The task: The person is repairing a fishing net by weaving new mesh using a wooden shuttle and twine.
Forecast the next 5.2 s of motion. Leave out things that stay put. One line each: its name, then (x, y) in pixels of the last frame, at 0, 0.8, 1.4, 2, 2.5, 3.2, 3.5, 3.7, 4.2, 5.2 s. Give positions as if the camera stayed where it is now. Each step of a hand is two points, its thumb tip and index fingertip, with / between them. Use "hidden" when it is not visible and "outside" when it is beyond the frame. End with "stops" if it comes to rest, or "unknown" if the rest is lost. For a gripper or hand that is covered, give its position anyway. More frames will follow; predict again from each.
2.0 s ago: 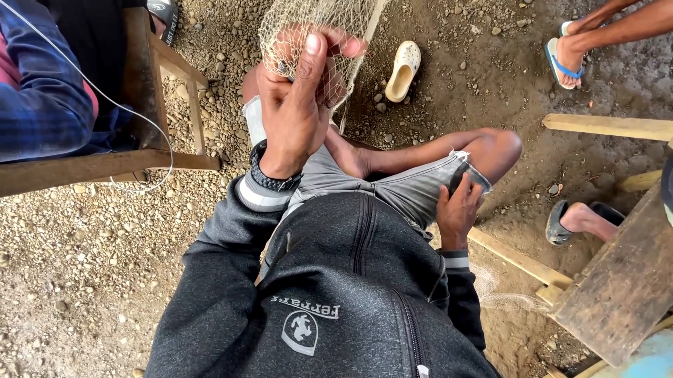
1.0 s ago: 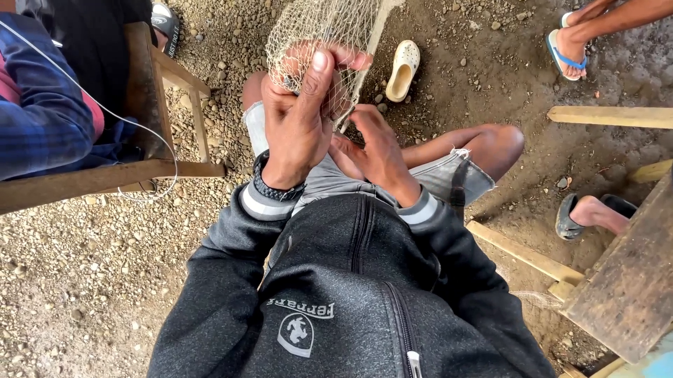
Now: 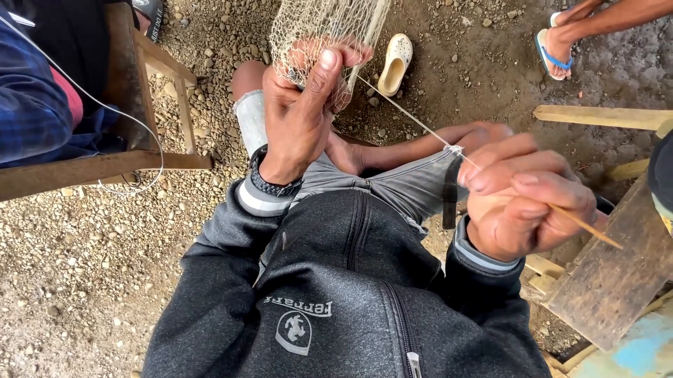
fishing net: (326, 37) (333, 36) (338, 33) (339, 53) (349, 57) (348, 59) (353, 52) (348, 51) (335, 58) (333, 58)
wooden netting shuttle with twine: (563, 213) (405, 86) (525, 120) (441, 130) (417, 114) (380, 91) (358, 147) (332, 214) (318, 240) (407, 65)
left hand: (331, 52)/(358, 64) (351, 72)/(365, 74) (359, 68)/(358, 99) (362, 100)/(345, 124) (364, 108)/(364, 113) (354, 98)/(367, 98) (363, 102)/(370, 86) (361, 96)/(366, 89) (356, 109)/(354, 97) (336, 80)/(342, 82)
right hand: (534, 205)/(522, 187) (407, 86)/(406, 87) (441, 94)/(440, 80) (447, 146)/(435, 131) (365, 156)/(370, 140) (412, 94)/(415, 82) (373, 114)/(369, 80) (321, 191)/(332, 182) (295, 246)/(271, 251) (399, 63)/(379, 65)

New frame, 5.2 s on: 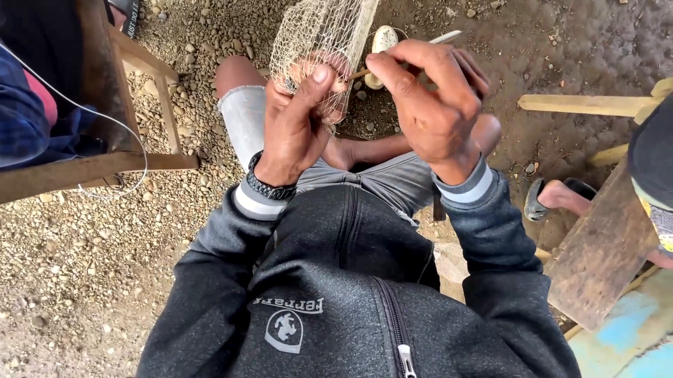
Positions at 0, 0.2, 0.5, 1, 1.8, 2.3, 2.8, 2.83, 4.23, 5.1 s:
fishing net: (321, 50) (324, 46) (333, 43) (289, 33) (291, 27) (297, 22) (313, 38) (313, 38) (323, 38) (325, 45)
wooden netting shuttle with twine: (405, 55) (400, 57) (284, 234) (312, 227) (463, 159) (400, 113) (351, 78) (351, 78) hidden (400, 53)
left hand: (324, 73)/(331, 75) (334, 76)/(339, 76) (342, 72)/(337, 92) (297, 63)/(287, 90) (282, 67)/(279, 36) (310, 77)/(296, 69) (315, 82)/(317, 70) (315, 83)/(318, 70) (353, 95)/(345, 92) (325, 79)/(332, 82)
right hand: (390, 54)/(368, 56) (355, 79)/(362, 63) (316, 190)/(329, 163) (341, 217)/(312, 214) (461, 171)/(462, 152) outside/(473, 21) (363, 76)/(360, 70) (363, 77)/(359, 71) (491, 212)/(485, 199) (392, 50)/(370, 51)

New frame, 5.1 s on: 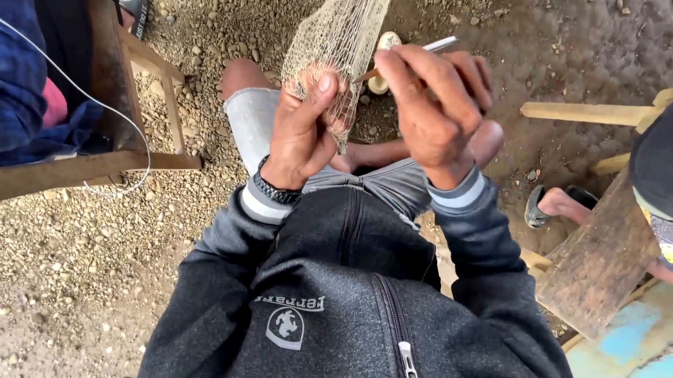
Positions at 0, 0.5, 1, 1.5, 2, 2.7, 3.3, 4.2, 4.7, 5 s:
fishing net: (332, 50) (334, 54) (346, 51) (312, 50) (320, 60) (324, 57) (334, 63) (340, 64) (320, 65) (329, 70)
wooden netting shuttle with twine: (405, 59) (361, 86) (518, 189) (350, 180) (374, 175) (405, 168) (358, 147) (384, 91) (358, 189) (342, 245)
left hand: (332, 82)/(338, 86) (343, 92)/(341, 85) (368, 105)/(366, 97) (319, 102)/(315, 102) (321, 110)/(320, 87) (325, 112)/(325, 85) (341, 102)/(359, 93) (353, 107)/(352, 102) (343, 109)/(337, 104) (280, 114)/(361, 134)
right hand: (397, 55)/(376, 56) (364, 96)/(365, 73) (514, 202)/(533, 192) (361, 181)/(348, 165) (400, 182)/(392, 169) (405, 173)/(398, 162) (359, 137)/(359, 129) (394, 91)/(399, 84) (490, 181)/(484, 167) (331, 261)/(310, 247)

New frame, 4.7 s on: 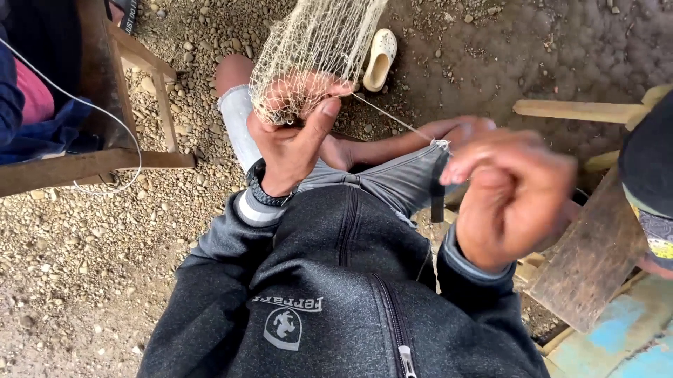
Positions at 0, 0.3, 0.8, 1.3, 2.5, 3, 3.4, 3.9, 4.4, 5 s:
fishing net: (316, 55) (323, 60) (332, 54) (329, 56) (334, 48) (306, 40) (295, 20) (326, 30) (343, 43) (344, 51)
wooden netting shuttle with twine: (355, 181) (340, 238) (400, 82) (387, 85) (299, 245) (268, 254) (376, 56) (407, 74) (427, 86) (429, 89)
left hand: (339, 100)/(332, 95) (273, 106)/(357, 126) (336, 96)/(332, 105) (336, 96)/(338, 102) (343, 95)/(345, 101) (302, 85)/(286, 74) (287, 58)/(279, 20) (289, 56)/(295, 42) (299, 58)/(308, 56) (316, 103)/(313, 70)
right hand: (491, 172)/(484, 159) (329, 255)/(307, 241) (436, 54)/(414, 66) (420, 58)/(405, 73) (282, 244)/(280, 248) (280, 242)/(266, 242) (369, 45)/(352, 17) (381, 73)/(382, 67) (400, 86)/(404, 81) (402, 86)/(405, 88)

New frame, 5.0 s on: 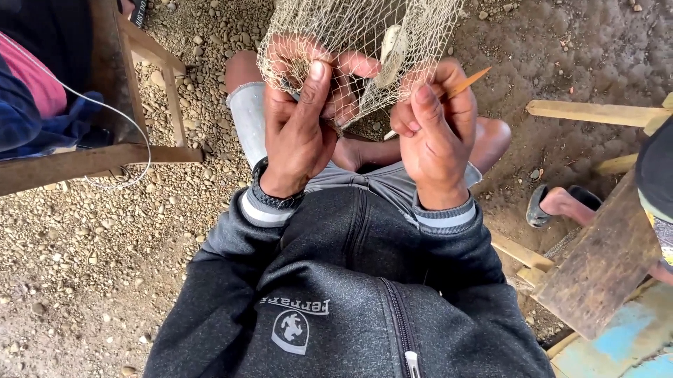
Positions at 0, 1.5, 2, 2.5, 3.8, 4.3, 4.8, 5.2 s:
fishing net: (360, 50) (354, 75) (361, 65) (365, 64) (341, 57) (350, 59) stops
wooden netting shuttle with twine: (450, 93) (312, 230) (434, 101) (391, 113) (411, 95) (405, 98) (326, 220) (348, 211)
left hand: (328, 103)/(326, 69) (370, 118)/(354, 144) (362, 103)/(361, 108) (370, 108)/(366, 121) (351, 90)/(347, 93) (357, 94)/(355, 99) (361, 91)/(364, 100) (375, 109)/(357, 117)
right hand: (421, 91)/(425, 92) (293, 234)/(292, 231) (443, 90)/(426, 98) (389, 135)/(397, 98) (451, 80)/(429, 82) (431, 80)/(416, 82) (307, 239)/(304, 247) (330, 216)/(320, 219)

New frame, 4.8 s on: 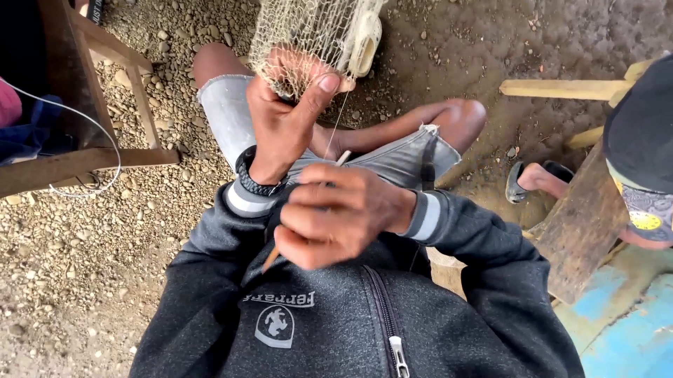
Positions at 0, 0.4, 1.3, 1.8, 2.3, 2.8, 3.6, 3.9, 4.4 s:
fishing net: (313, 44) (315, 49) (332, 40) (297, 44) (286, 45) (306, 52) (329, 53) (334, 53) (288, 34)
wooden netting shuttle with twine: (305, 212) (325, 200) (378, 86) (325, 203) (295, 122) (301, 128) (315, 142) (318, 145) (275, 118)
small dark knife: (428, 170) (428, 170) (428, 170) (428, 170) (428, 170) (445, 165) (375, 116) (384, 116) (421, 154)
left hand: (331, 79)/(336, 89) (347, 97)/(330, 107) (330, 84)/(322, 103) (324, 88)/(321, 71) (267, 77)/(297, 83) (283, 78)/(308, 95) (309, 93)/(321, 110) (313, 93)/(322, 104) (256, 68)/(269, 77)
right hand: (287, 232)/(285, 241) (307, 207)/(297, 211) (330, 120)/(332, 82) (305, 219)/(303, 219) (428, 139)/(431, 124) (427, 170)/(431, 153) (363, 123)/(352, 110) (366, 124)/(355, 112) (409, 150)/(408, 146)

